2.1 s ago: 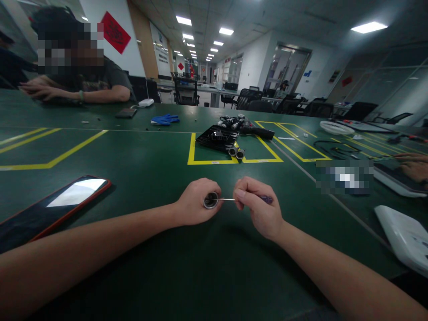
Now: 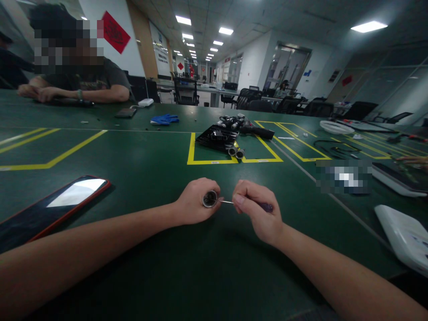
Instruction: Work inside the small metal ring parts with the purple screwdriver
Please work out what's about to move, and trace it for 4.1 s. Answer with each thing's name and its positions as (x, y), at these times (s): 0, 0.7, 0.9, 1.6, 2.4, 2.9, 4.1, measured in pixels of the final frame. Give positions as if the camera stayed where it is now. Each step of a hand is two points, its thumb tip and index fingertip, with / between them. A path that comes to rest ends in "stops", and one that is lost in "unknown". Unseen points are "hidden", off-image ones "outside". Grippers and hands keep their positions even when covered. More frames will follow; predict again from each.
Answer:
purple screwdriver: (246, 204) (245, 204) (245, 206) (246, 205) (244, 196) stops
right hand: (236, 197)/(242, 213) (235, 196)/(241, 211) (234, 197)/(243, 213) (236, 197)/(243, 214) (238, 188)/(241, 200) (237, 189)/(240, 202) (238, 185)/(240, 195)

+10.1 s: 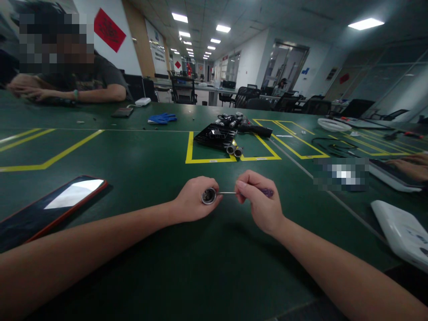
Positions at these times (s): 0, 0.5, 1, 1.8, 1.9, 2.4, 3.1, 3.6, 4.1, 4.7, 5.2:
small metal ring part: (209, 195) (209, 198) (209, 196) (209, 196) (209, 196) (209, 197) (208, 196) (204, 199) (185, 219) (189, 215) (191, 217)
purple screwdriver: (245, 193) (242, 190) (242, 195) (243, 196) (242, 192) (242, 190) (240, 191) (238, 208) (222, 234) (227, 234) (230, 237)
left hand: (221, 197)/(215, 198) (220, 200)/(216, 198) (220, 199)/(215, 198) (221, 199)/(215, 199) (221, 198)/(215, 198) (221, 198)/(216, 198) (220, 198)/(215, 198) (219, 201)/(212, 203) (203, 216)/(194, 222) (207, 215)/(197, 218) (207, 215)/(198, 219)
right hand: (237, 184)/(240, 199) (235, 183)/(238, 194) (234, 187)/(239, 201) (233, 189)/(239, 203) (234, 185)/(239, 198) (238, 181)/(240, 191) (234, 183)/(237, 193) (228, 203)/(235, 213) (225, 247)/(216, 241) (231, 244)/(226, 247) (235, 247)/(230, 250)

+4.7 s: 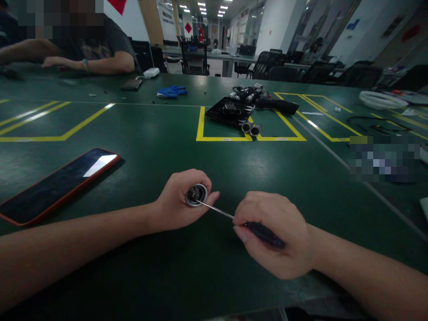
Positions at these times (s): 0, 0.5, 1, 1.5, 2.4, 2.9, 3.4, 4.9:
small metal ring part: (197, 194) (199, 197) (198, 197) (200, 198) (200, 199) (202, 202) (201, 201) (204, 206)
purple screwdriver: (239, 221) (243, 225) (253, 220) (239, 218) (243, 194) (252, 204) (240, 206) (249, 210)
left hand: (216, 196)/(205, 198) (216, 196)/(206, 199) (216, 197)/(207, 200) (216, 197)/(206, 200) (215, 199)/(208, 200) (216, 201)/(210, 203) (215, 200)/(207, 203) (216, 204)/(210, 207)
right hand: (243, 232)/(237, 236) (248, 236)/(243, 240) (257, 228)/(253, 234) (242, 230)/(236, 236) (238, 196)/(243, 202) (245, 204)/(251, 210) (238, 210)/(240, 214) (245, 212)/(251, 220)

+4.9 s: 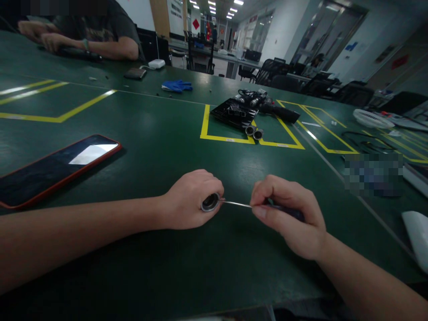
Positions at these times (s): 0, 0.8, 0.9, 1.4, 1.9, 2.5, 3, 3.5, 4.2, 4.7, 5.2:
purple screwdriver: (260, 209) (258, 207) (262, 211) (319, 190) (262, 226) (252, 222) (260, 218) (251, 219) (255, 221) (259, 191) (259, 203)
left hand: (223, 202)/(216, 205) (221, 201)/(215, 204) (221, 201)/(214, 204) (222, 200)/(218, 202) (222, 202)/(217, 205) (222, 200)/(217, 204) (222, 200)/(216, 203) (223, 200)/(217, 195) (225, 200)/(221, 200) (225, 198)/(219, 196) (223, 196)/(216, 196)
right hand: (255, 210)/(262, 219) (256, 210)/(261, 216) (261, 217)/(266, 227) (329, 186)/(335, 189) (265, 236)/(261, 247) (254, 231)/(247, 237) (265, 227)/(258, 235) (255, 230)/(249, 236) (253, 228)/(251, 236) (253, 190)/(257, 194) (257, 203)/(262, 211)

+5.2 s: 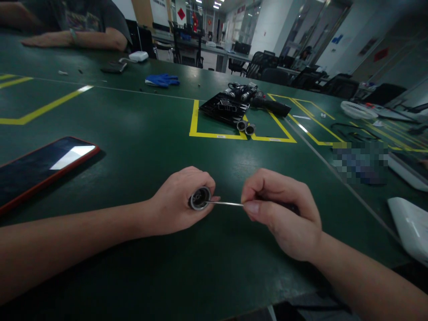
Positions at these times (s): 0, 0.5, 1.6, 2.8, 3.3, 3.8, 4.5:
purple screwdriver: (251, 206) (253, 211) (238, 231) (257, 217) (247, 201) (245, 197) (253, 197)
left hand: (214, 198)/(206, 199) (212, 199)/(206, 201) (212, 197)/(206, 200) (213, 203)/(206, 206) (216, 206)/(210, 208) stops
right hand: (249, 206)/(254, 215) (251, 211)/(251, 224) (244, 239)/(236, 253) (258, 220)/(255, 233) (247, 199)/(250, 203) (248, 195)/(248, 198) (258, 196)/(260, 200)

